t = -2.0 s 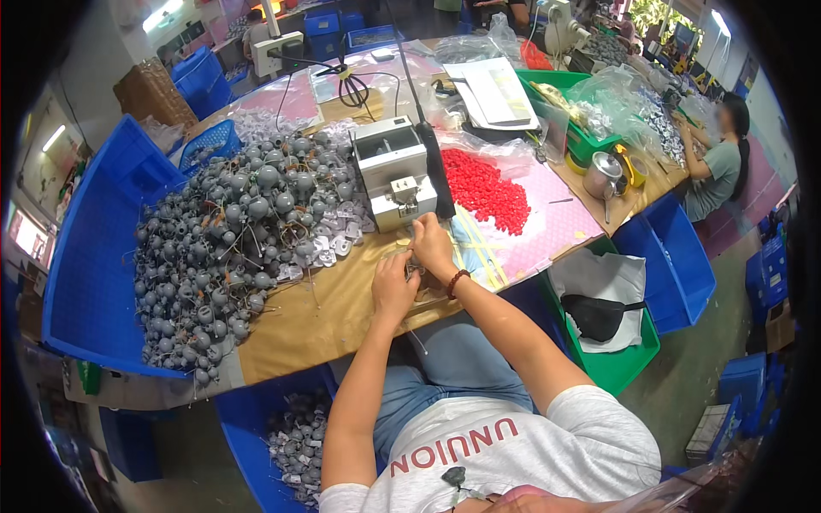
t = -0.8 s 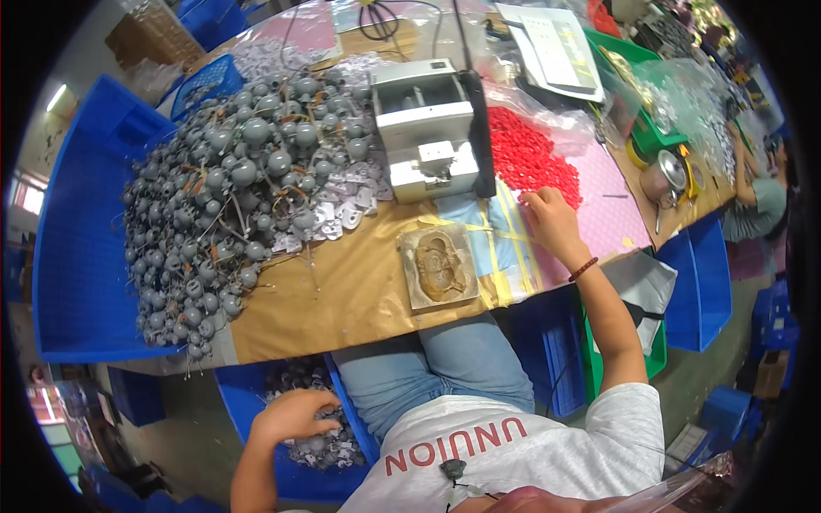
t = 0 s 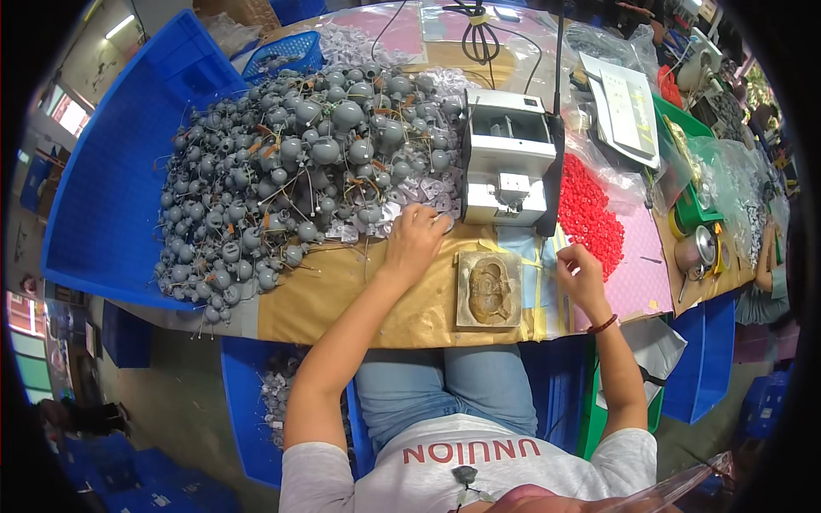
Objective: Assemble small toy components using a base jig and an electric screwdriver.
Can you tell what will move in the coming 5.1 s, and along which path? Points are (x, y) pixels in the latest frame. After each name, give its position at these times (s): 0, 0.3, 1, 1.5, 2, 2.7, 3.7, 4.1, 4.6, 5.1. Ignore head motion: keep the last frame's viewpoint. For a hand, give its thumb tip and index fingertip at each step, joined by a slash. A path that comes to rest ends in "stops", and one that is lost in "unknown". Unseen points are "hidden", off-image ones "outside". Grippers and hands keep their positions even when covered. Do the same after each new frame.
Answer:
gray stringed toy figure: hidden hidden (371, 213) (369, 213) (413, 287) (447, 340) (473, 322) (471, 290) (474, 294) (480, 290)
small red plastic piece: (561, 262) (544, 266) hidden hidden hidden (488, 288) hidden hidden hidden hidden
left hand: (438, 237)/(441, 227) (445, 236)/(446, 220) (489, 289)/(492, 261) (379, 227)/(368, 201) (415, 300)/(411, 265) (436, 351)/(454, 310) (474, 330)/(480, 310) (476, 309)/(487, 282) stops
right hand: (559, 263)/(563, 259) (544, 269)/(548, 266) (497, 286)/(500, 282) (494, 298)/(491, 288) (493, 295)/(492, 285) (499, 309)/(506, 277) (502, 305)/(491, 287) (503, 306)/(491, 285) (530, 299)/(529, 276) (525, 266)/(524, 242)

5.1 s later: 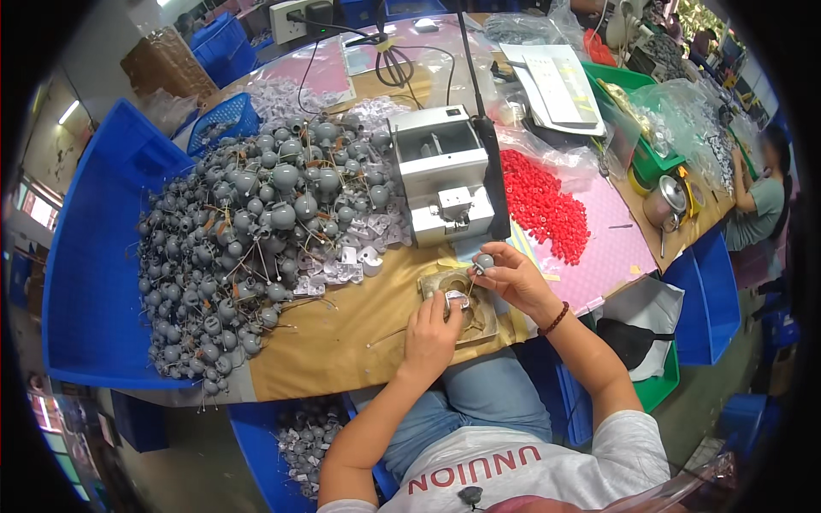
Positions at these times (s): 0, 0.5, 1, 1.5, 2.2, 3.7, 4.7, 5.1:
black electric screwdriver: (493, 180) (493, 180) (493, 180) (493, 180) (494, 175) (488, 214) (522, 279) (498, 253)
left hand: (450, 322)/(454, 300) (449, 321)/(451, 300) (448, 321)/(452, 301) (444, 323)/(446, 297) (454, 309)/(453, 285) stops
right hand: (488, 273)/(482, 250) (487, 271)/(483, 250) (466, 286)/(457, 259) (453, 296)/(446, 268) (486, 185)/(499, 164) (442, 262)/(453, 237) (460, 305)/(465, 292) (451, 290)/(455, 282)

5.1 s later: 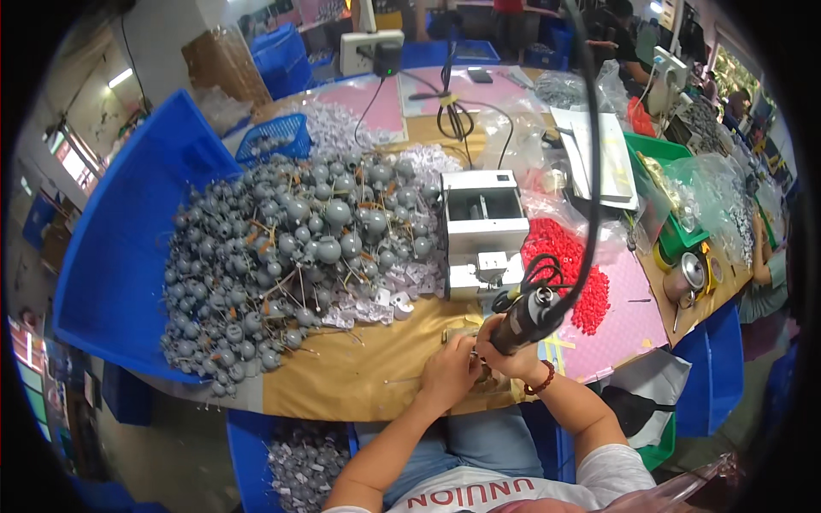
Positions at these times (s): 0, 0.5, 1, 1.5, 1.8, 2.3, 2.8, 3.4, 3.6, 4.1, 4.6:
black electric screwdriver: (526, 321) (557, 253) (532, 250) stops
small white plastic insert: hidden hidden hidden hidden hidden hidden (426, 368) (483, 357) (476, 354) stops
small red plastic piece: hidden hidden hidden hidden hidden hidden (559, 295) (490, 352) (485, 354) (474, 358) hidden
left hand: (477, 362)/(474, 345) (476, 361)/(472, 340) (474, 362)/(474, 343) (475, 361)/(478, 342) (476, 361)/(476, 342) (378, 400)/(381, 378) (422, 370)/(417, 362) (482, 364)/(483, 344) (460, 333)/(463, 316) (362, 200)/(364, 196) (399, 221)/(406, 202)
right hand: (476, 347)/(481, 340) (544, 269)/(555, 255) (483, 335)/(482, 330) (488, 310)/(485, 313) (488, 308)/(484, 308) (557, 302)/(558, 299) (561, 301)/(561, 300) (499, 351)/(502, 348) (487, 361)/(487, 358) (479, 369)/(478, 361) (477, 371)/(475, 360)

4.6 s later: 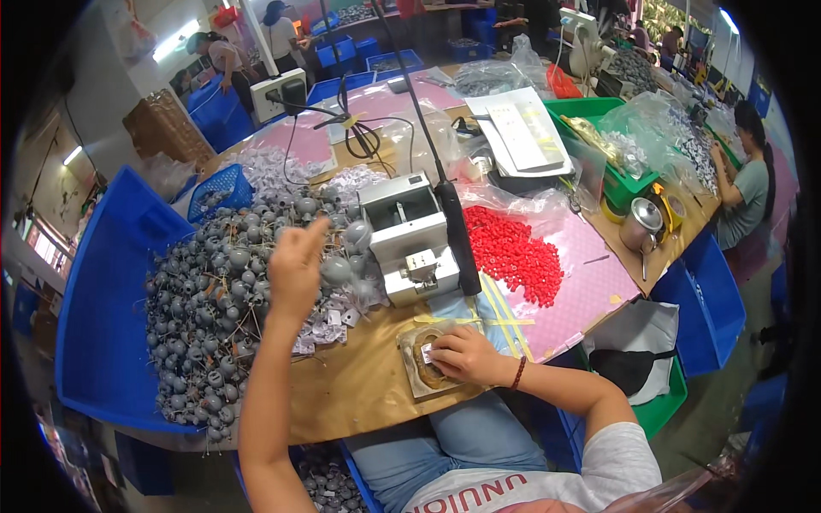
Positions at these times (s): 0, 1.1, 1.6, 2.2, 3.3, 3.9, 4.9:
gray stringed toy figure: (335, 269) (365, 425) (426, 419) (426, 388) (425, 365) (431, 362) (435, 344)
gray stringed toy figure: (358, 235) (353, 357) stops
left hand: (321, 245)/(323, 226) (367, 387)/(384, 363) (421, 389)/(432, 379) (437, 393)/(428, 372) (430, 374)/(432, 351) stops
right hand: (440, 366)/(433, 356) (443, 361)/(435, 353) (452, 397)/(440, 380) (446, 356)/(438, 353) (463, 360)/(444, 350) (482, 341)/(478, 327) (442, 344)/(450, 339)

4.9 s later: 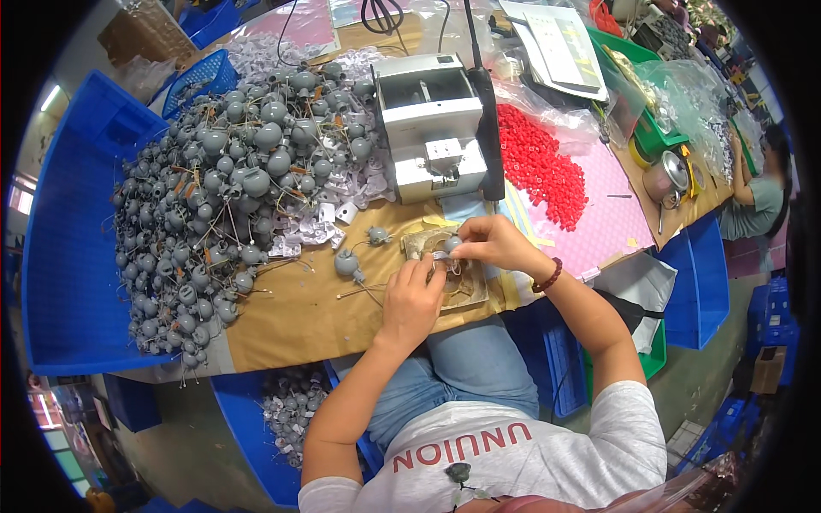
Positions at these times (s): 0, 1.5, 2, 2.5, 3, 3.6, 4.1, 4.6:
black electric screwdriver: (489, 135) (489, 135) (558, 99) (451, 69) (484, 165) (489, 214) (462, 248) (455, 256)
left hand: (433, 289)/(441, 267) (443, 271)/(441, 245) (443, 272)/(441, 247) (443, 271)/(440, 247) (440, 269)/(438, 245) (444, 271)/(437, 255) (446, 276)/(443, 245) (452, 272)/(435, 244)
right hand: (453, 254)/(461, 249) (490, 143)/(504, 119) (495, 117)/(526, 70) (415, 105)/(430, 82) (430, 214)/(440, 148) (437, 250)/(435, 207) (425, 279)/(418, 238) (425, 291)/(414, 241)

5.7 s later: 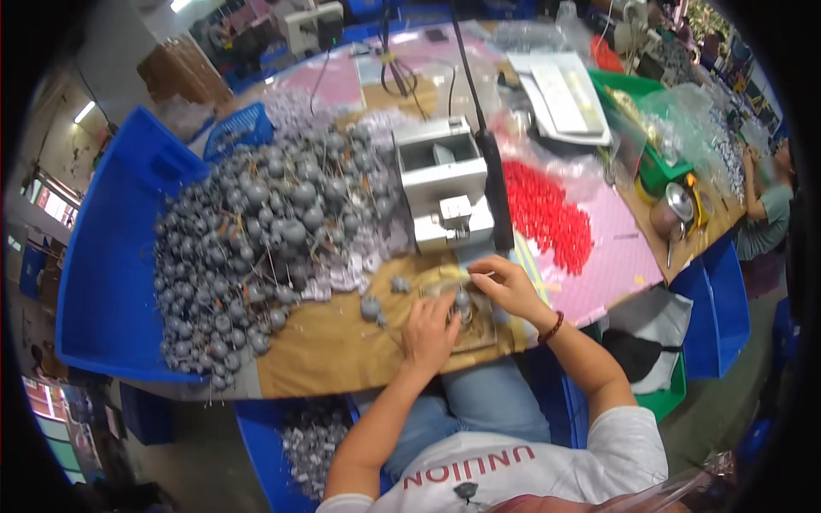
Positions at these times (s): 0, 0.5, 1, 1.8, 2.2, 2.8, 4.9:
gray stringed toy figure: (460, 303) (459, 301) (460, 301) (461, 301) (360, 436) hidden hidden
left hand: (455, 319)/(450, 298) (456, 315)/(453, 294) (456, 316)/(454, 295) (456, 317)/(453, 296) (367, 438)/(367, 416) (351, 291)/(357, 277) (391, 314)/(375, 292)
right hand: (478, 274)/(474, 264) (456, 278)/(452, 276) (460, 284)/(459, 278) (463, 266)/(461, 263) (543, 251)/(544, 247) (536, 268)/(537, 263) (454, 312)/(448, 284)

